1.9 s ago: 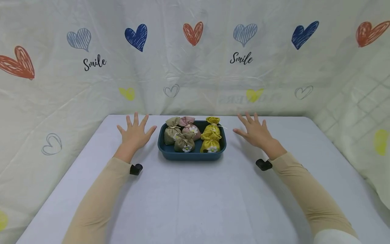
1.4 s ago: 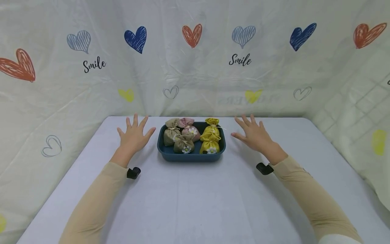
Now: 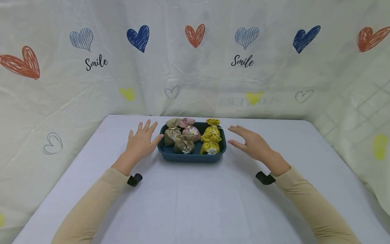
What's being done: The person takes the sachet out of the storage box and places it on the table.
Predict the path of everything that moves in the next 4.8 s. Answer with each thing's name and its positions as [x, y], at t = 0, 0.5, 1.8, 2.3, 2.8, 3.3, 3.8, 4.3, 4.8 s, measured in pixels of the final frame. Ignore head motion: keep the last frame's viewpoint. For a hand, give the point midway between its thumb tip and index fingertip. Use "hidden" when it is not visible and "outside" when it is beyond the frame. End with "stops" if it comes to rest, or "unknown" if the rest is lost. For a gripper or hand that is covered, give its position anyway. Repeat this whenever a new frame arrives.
right hand: [234, 136] [232, 137] [222, 139] [221, 140] [219, 142] [219, 141] [218, 137] [217, 135] [220, 130]

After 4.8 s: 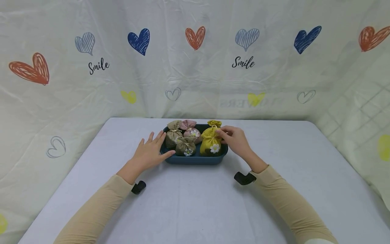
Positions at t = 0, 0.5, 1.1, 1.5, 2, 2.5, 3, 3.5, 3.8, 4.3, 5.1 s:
yellow drawstring sachet with daisy: [211, 143] [212, 141] [216, 138] [221, 135] [229, 132] [238, 131] [246, 130] [254, 130] [259, 130] [266, 131] [273, 131]
right hand: [221, 132] [223, 130] [228, 126] [233, 121] [241, 119] [250, 118] [260, 117] [268, 116] [274, 117] [282, 118] [289, 119]

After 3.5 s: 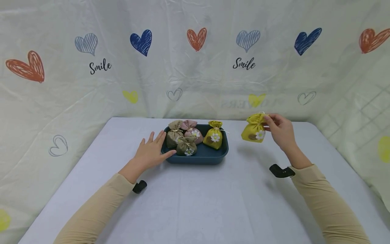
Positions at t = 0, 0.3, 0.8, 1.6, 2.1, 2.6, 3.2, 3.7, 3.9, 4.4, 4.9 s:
yellow drawstring sachet with daisy: [254, 130] [260, 129] [266, 131] [273, 132] [274, 130] [276, 133] stops
right hand: [269, 117] [274, 117] [282, 119] [289, 120] [290, 120] [290, 122] [289, 122] [291, 125] [293, 127] [295, 128] [296, 126]

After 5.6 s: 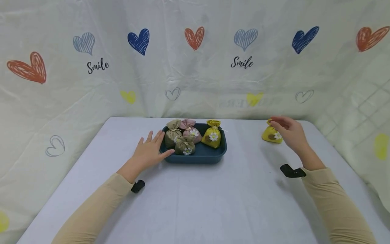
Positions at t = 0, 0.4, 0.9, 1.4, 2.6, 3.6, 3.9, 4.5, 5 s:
right hand: [277, 121] [264, 121] [251, 121] [236, 125] [204, 135] [197, 141] [195, 142] [194, 142] [194, 138]

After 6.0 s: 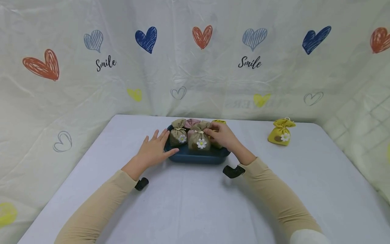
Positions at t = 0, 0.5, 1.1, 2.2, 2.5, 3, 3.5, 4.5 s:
olive-brown drawstring sachet with daisy: [199, 138] [209, 135] [218, 135] [236, 137] [240, 135] [249, 134] [262, 132] [287, 134]
right hand: [210, 132] [220, 127] [230, 126] [249, 128] [253, 127] [262, 126] [275, 123] [303, 126]

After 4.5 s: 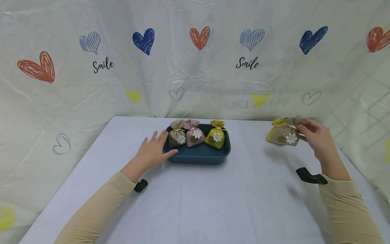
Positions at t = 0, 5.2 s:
olive-brown drawstring sachet with daisy: [285, 134] [305, 141]
right hand: [301, 125] [336, 130]

